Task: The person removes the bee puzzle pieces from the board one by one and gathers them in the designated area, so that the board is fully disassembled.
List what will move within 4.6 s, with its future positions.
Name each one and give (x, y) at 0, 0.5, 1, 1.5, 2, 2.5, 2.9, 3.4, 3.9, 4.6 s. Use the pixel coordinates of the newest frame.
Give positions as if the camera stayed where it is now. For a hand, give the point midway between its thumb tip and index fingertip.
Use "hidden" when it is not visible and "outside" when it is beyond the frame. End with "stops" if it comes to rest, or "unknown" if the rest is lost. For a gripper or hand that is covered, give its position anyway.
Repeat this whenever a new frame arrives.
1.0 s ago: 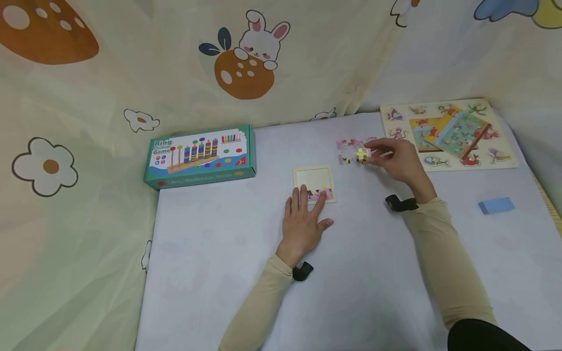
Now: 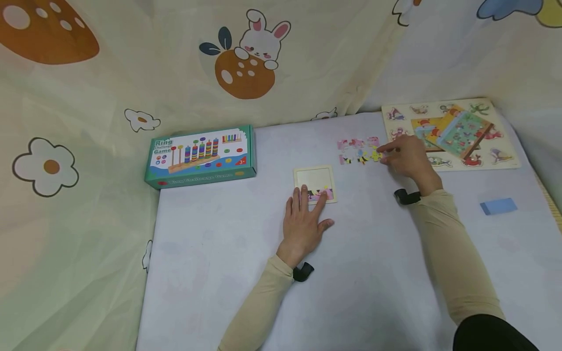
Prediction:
pink corner puzzle piece: (303, 195) (303, 195) (303, 195) (303, 195) (303, 195) (305, 194) (315, 178) (350, 163) (349, 170) (350, 175)
right hand: (383, 154) (379, 154) (339, 164) (309, 182) (305, 191) (306, 189) (321, 172) (351, 159) (352, 168) (352, 174)

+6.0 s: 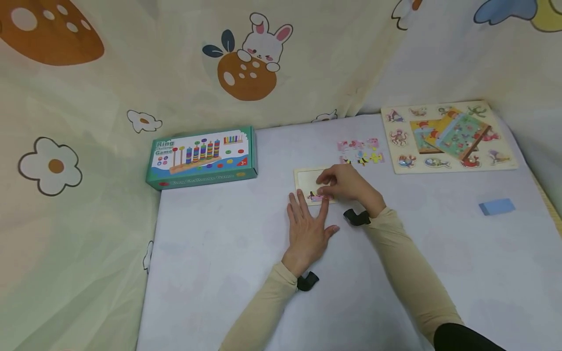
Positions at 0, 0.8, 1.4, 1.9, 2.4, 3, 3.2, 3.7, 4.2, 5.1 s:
pink puzzle piece with black bee markings: (315, 196) (315, 195) (315, 196) (315, 195) (321, 181) (368, 161) (372, 167) (367, 174) stops
right hand: (321, 188) (318, 196) (317, 195) (317, 197) (324, 180) (370, 162) (374, 168) (369, 175) (369, 176) (339, 186)

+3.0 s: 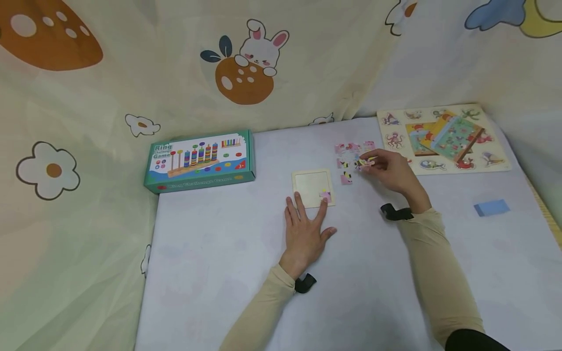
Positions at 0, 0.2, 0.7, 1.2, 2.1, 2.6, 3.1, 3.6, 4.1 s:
pink puzzle piece with black bee markings: (364, 163) (369, 169) (364, 176) (362, 177) (363, 177) (363, 177) (363, 177) (363, 177) hidden
pink corner puzzle piece with yellow spot: (326, 196) (326, 196) (326, 196) (326, 196) (326, 196) (326, 196) (326, 197) (328, 195) (356, 183)
right hand: (366, 164) (371, 170) (366, 177) (365, 178) (336, 188) (327, 197) (327, 197) (328, 195) (357, 183)

